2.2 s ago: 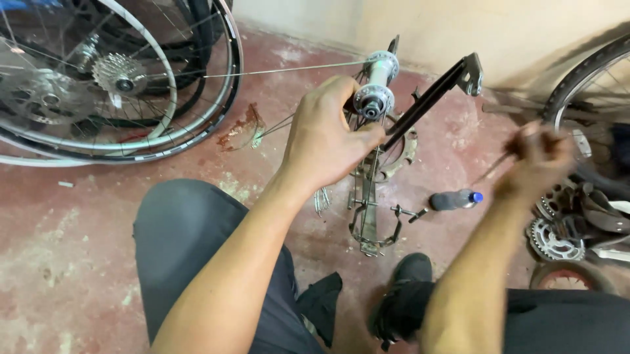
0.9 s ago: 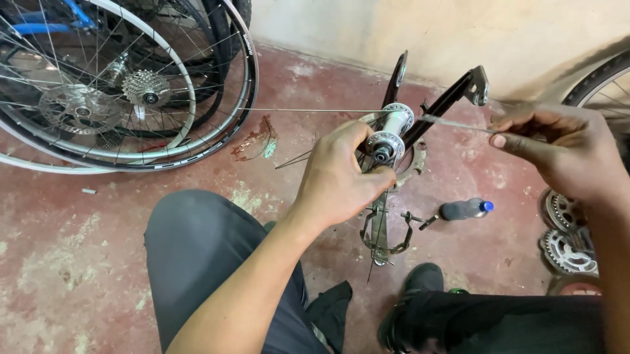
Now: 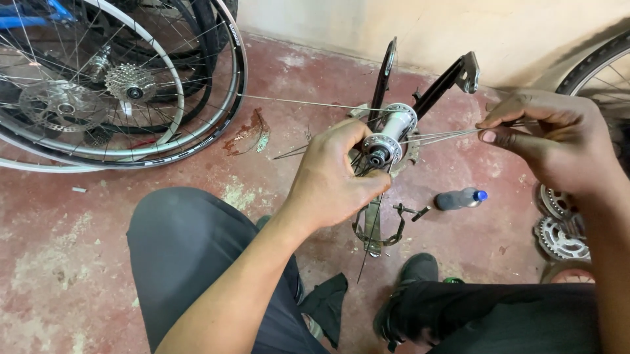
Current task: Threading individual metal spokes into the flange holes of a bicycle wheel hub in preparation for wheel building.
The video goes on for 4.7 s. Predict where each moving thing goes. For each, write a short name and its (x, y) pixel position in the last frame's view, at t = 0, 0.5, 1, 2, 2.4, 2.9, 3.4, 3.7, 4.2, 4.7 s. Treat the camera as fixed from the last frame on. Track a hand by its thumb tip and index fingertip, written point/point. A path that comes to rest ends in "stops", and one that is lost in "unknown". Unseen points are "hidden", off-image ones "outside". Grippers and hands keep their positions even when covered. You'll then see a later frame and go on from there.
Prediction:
silver wheel hub: (391, 135) (398, 143) (400, 144) (401, 146) (399, 143) (397, 136) (393, 131) (397, 132) (411, 136) (414, 138)
bunch of metal spokes: (474, 130) (476, 129) (479, 128) (480, 132) (481, 129) (481, 130) (485, 132) (484, 139) (491, 131) (494, 128)
left hand: (378, 175)/(370, 159) (380, 181)/(374, 165) (380, 183)/(375, 165) (379, 185)/(373, 166) (385, 183)/(375, 167) (388, 177)/(376, 162) (387, 174)/(374, 157) (385, 176)/(374, 160) (395, 186)/(385, 160) (398, 188)/(388, 166)
right hand: (485, 137)/(485, 127) (490, 133)/(488, 121) (491, 132)/(492, 123) (492, 135)/(494, 126) (493, 134)/(494, 125) (494, 134)/(500, 125) (499, 137)/(502, 129) (499, 137)/(497, 133) (502, 131)/(504, 123) (504, 125)/(509, 122)

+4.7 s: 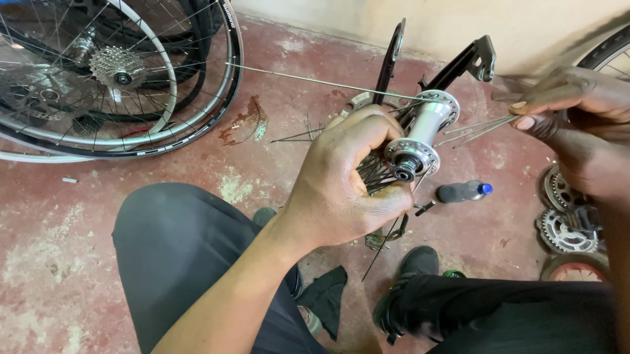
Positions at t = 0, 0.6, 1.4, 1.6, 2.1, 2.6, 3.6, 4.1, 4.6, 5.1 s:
silver wheel hub: (425, 132) (427, 137) (423, 144) (424, 145) (421, 141) (424, 144) (429, 165) (427, 160) (427, 157) (421, 150)
bunch of metal spokes: (505, 120) (504, 120) (501, 116) (501, 117) (499, 118) (499, 116) (503, 116) (500, 118) (480, 136) (460, 137)
left hand: (405, 186)/(396, 162) (404, 193)/(399, 163) (400, 196)/(395, 166) (399, 196)/(394, 168) (396, 193)/(391, 164) (399, 195)/(394, 167) (400, 207)/(396, 181) (399, 204)/(395, 179) (402, 202)/(397, 177) (395, 198)/(394, 169)
right hand: (516, 117)/(521, 114) (514, 114)/(518, 114) (507, 111)/(513, 106) (507, 113)/(514, 110) (506, 114)/(509, 108) (506, 113)/(510, 106) (502, 109)/(518, 109) (504, 114)/(505, 110) (474, 145)/(483, 132) (455, 145)/(471, 142)

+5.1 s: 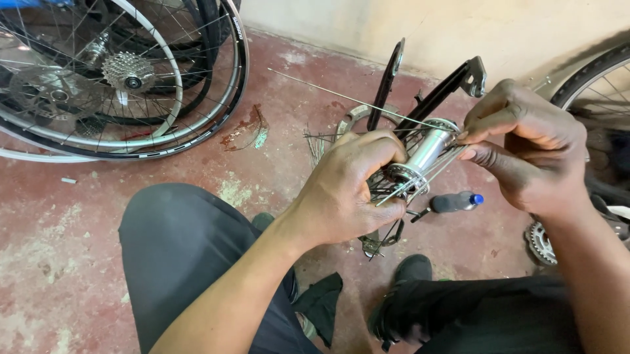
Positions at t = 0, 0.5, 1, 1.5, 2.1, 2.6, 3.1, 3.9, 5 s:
silver wheel hub: (425, 155) (423, 153) (420, 147) (427, 162) (398, 133) (370, 103) (358, 84) (365, 93) (400, 150)
bunch of metal spokes: (461, 145) (582, 66) (546, 78) (516, 87) (456, 159) (409, 215) (470, 194) (472, 144) (466, 130)
metal spoke: hidden (469, 128) (461, 124) (461, 137) (413, 183) (412, 238) (457, 203) (399, 173) (392, 239)
left hand: (400, 201)/(399, 172) (402, 198)/(399, 170) (402, 192)/(396, 170) (399, 203)/(404, 173) (384, 174)/(383, 152) (370, 144)/(357, 127) (352, 123)/(350, 100) (352, 135)/(348, 114) (375, 185)/(374, 163)
right hand: (456, 153)/(471, 150) (590, 79)/(594, 63) (624, 50)/(625, 47) (496, 83)/(484, 98) (421, 177)/(424, 182) (413, 253)/(416, 260) (471, 227)/(464, 238) (462, 172)/(461, 171) (482, 151)/(473, 136)

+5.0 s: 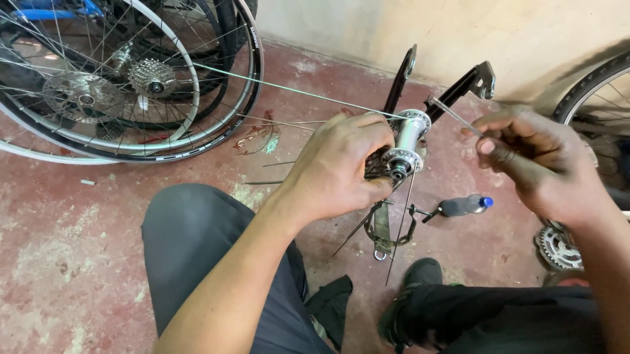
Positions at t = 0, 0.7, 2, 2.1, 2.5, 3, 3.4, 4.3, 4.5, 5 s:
silver wheel hub: (408, 143) (418, 159) (419, 164) (418, 163) (419, 164) (419, 165) (420, 167) (429, 173) (430, 167) (434, 161)
bunch of metal spokes: (471, 127) (468, 152) (466, 154) (466, 151) (469, 153) (471, 154) (481, 152) hidden hidden (536, 99)
metal spoke: (400, 228) (388, 240) (387, 243) (385, 242) (388, 243) (387, 243) (386, 241) (396, 244) hidden hidden
metal spoke: hidden hidden hidden hidden hidden hidden hidden (415, 201) (414, 200) (447, 162)
left hand: (383, 177)/(382, 154) (392, 187)/(391, 168) (393, 191)/(393, 171) (390, 192)/(393, 170) (394, 191)/(392, 170) (392, 193)/(392, 174) (391, 193)/(392, 176) (397, 203)/(409, 181) (400, 196)/(409, 173) (402, 188)/(410, 173)
right hand: (486, 147)/(478, 133) (480, 157)/(472, 145) (481, 159)/(474, 147) (482, 156)/(478, 145) (484, 159)/(482, 151) (485, 165)/(485, 150) (482, 160)/(483, 143) (445, 165)/(420, 128) (494, 164)/(467, 129) (515, 96)/(495, 111)

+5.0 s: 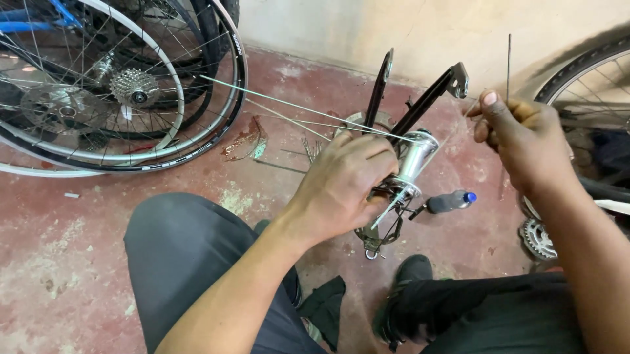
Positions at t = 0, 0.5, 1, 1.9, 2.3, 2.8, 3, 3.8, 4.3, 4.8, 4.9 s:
silver wheel hub: (412, 163) (399, 152) (387, 138) (342, 99) (350, 101) (353, 112) (351, 111) (316, 61) (373, 112) (398, 134) (398, 136)
bunch of metal spokes: (508, 98) (449, 117) (403, 184) hidden hidden (436, 261) (457, 211) (473, 204) (468, 147) (449, 220) (446, 221)
metal spoke: (428, 162) (398, 218) (389, 202) (408, 215) (371, 237) (449, 175) (460, 111) (385, 130) (414, 195) hidden hidden
left hand: (384, 191)/(389, 176) (380, 183)/(387, 162) (369, 169)/(372, 153) (342, 136)/(332, 121) (346, 139)/(338, 121) (343, 145)/(344, 126) (342, 144)/(341, 122) (308, 87)/(306, 82) (349, 142)/(358, 125) (371, 163)/(379, 140) (375, 168)/(379, 144)
right hand: (488, 96)/(470, 112) (439, 134)/(437, 143) (393, 203)/(384, 214) (411, 243)/(427, 270) (370, 268)/(389, 289) (503, 197)/(478, 247) (605, 118)/(518, 106) (498, 139)/(471, 124) (426, 161)/(416, 151) (397, 175)/(398, 174) (395, 178)/(397, 177)

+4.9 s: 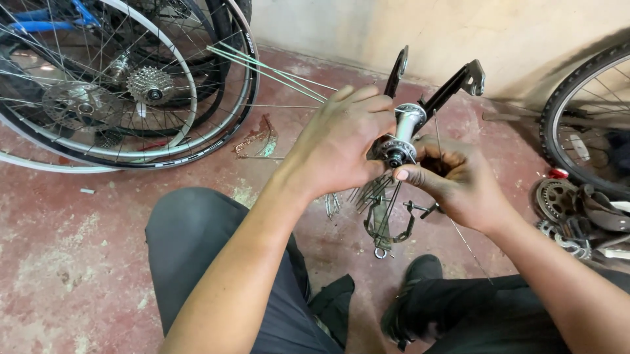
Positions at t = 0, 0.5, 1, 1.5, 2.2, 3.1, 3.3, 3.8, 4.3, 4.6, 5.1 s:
silver wheel hub: (405, 134) (393, 134) (400, 130) (419, 115) (393, 101) (394, 101) (397, 105) (411, 122) (417, 130) (420, 134) (431, 144)
bunch of metal spokes: (452, 218) (438, 157) (445, 152) (473, 148) hidden (463, 124) (458, 128) (468, 123) (468, 128) (470, 127) (465, 134)
left hand: (382, 165)/(386, 141) (373, 106)/(395, 96) (408, 110)/(395, 104) (431, 154)/(420, 144) (417, 144)/(389, 128) (390, 139)/(376, 123) (391, 141)/(379, 125) (397, 157)/(390, 134) (400, 165)/(398, 138) (403, 167)/(399, 145) (412, 176)/(411, 152)
right hand: (401, 176)/(404, 175) (391, 171)/(398, 174) (395, 167)/(393, 163) (409, 151)/(408, 149) (383, 189)/(393, 165) (471, 143)/(460, 144) (468, 139)/(458, 133) (495, 119)/(487, 120) (490, 127)/(485, 126) (488, 127)/(482, 129) (468, 140)/(457, 143)

